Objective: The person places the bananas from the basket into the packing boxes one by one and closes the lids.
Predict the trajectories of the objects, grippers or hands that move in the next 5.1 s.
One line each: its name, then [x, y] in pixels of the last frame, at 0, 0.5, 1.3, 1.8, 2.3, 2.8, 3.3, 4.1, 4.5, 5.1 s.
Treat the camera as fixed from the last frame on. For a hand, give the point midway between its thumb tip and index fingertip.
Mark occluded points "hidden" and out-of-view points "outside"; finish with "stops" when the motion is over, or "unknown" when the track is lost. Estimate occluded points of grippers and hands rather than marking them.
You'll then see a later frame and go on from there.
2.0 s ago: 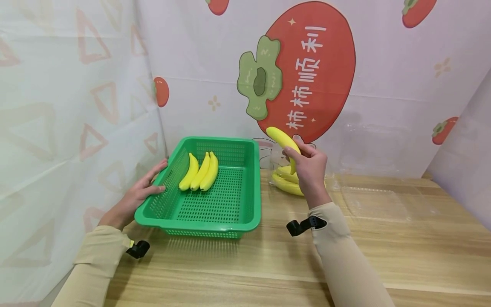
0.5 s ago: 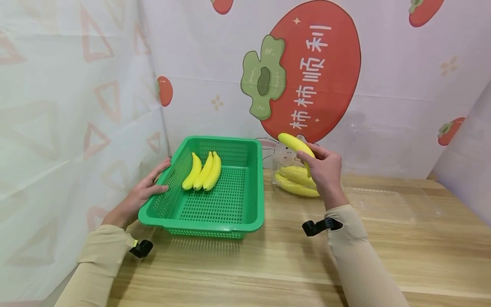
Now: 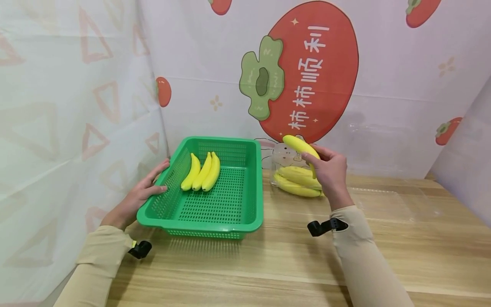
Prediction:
single yellow banana: [304, 148] [310, 148] [322, 150] [329, 152] [337, 153] [346, 155] [358, 158] [370, 168] [372, 172] [366, 181]
right hand: [307, 148] [313, 148] [325, 150] [332, 153] [341, 155] [350, 157] [361, 160] [368, 167] [371, 171] [369, 181]

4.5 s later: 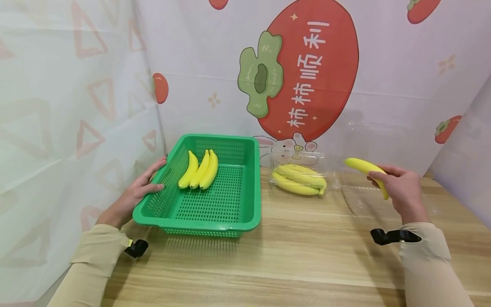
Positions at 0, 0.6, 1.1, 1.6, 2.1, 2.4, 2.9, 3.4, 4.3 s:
single yellow banana: [371, 171] [365, 179] [366, 183] [367, 183] [369, 184] [367, 186] [358, 188] [348, 186] [352, 191]
open clear plastic clamshell box: [374, 180] [374, 180] [374, 180] [374, 180] [374, 180] [375, 176] [367, 174] [359, 173] [360, 177]
right hand: [370, 170] [368, 179] [372, 186] [370, 185] [370, 185] [370, 187] [361, 188] [351, 187] [354, 181]

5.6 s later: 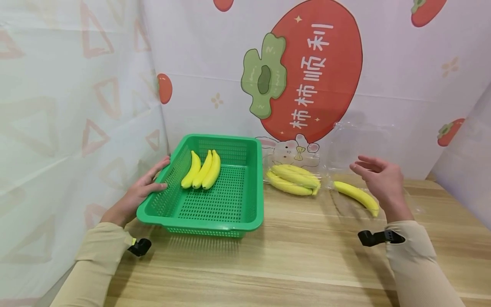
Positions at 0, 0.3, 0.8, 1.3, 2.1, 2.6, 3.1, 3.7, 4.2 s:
right hand: [355, 161] [356, 160] [355, 157] [343, 154] [307, 146] [287, 136] [271, 129] [249, 123] [236, 124]

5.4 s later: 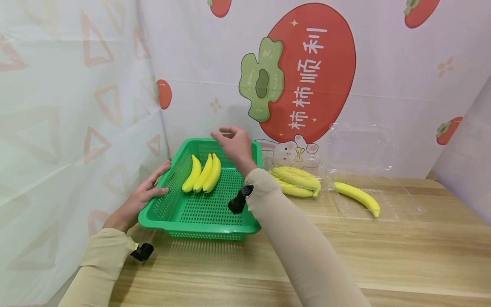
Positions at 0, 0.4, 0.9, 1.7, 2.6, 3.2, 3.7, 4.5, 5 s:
right hand: [214, 131] [210, 133] [210, 139] [208, 152] [207, 173] [212, 176] [207, 177] [208, 179] [213, 171]

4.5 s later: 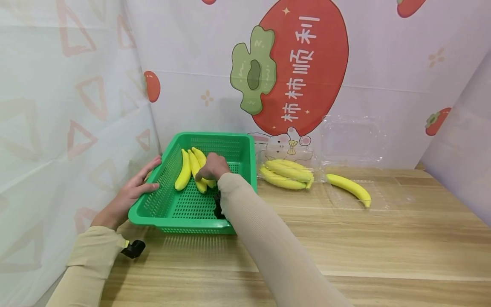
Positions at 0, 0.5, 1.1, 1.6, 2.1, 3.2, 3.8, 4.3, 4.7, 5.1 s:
pair of yellow bananas: [199, 168] [198, 164] [196, 154] [194, 149] [194, 148] [192, 145] [188, 141] [187, 137] [196, 131] [207, 123]
right hand: [200, 175] [205, 166] [202, 146] [201, 141] [201, 140] [199, 136] [196, 132] [195, 127] [203, 121] [214, 113]

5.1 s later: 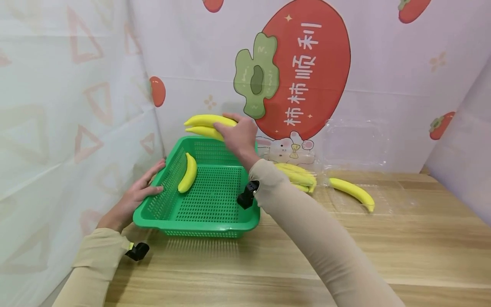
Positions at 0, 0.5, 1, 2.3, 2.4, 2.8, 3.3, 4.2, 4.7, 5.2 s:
pair of yellow bananas: [211, 127] [229, 126] [251, 130] [302, 144] [308, 146] [326, 150] [342, 154] [361, 156] [366, 158] [366, 168]
right hand: [218, 117] [236, 116] [257, 121] [309, 136] [314, 138] [334, 144] [350, 148] [370, 149] [374, 152] [373, 162]

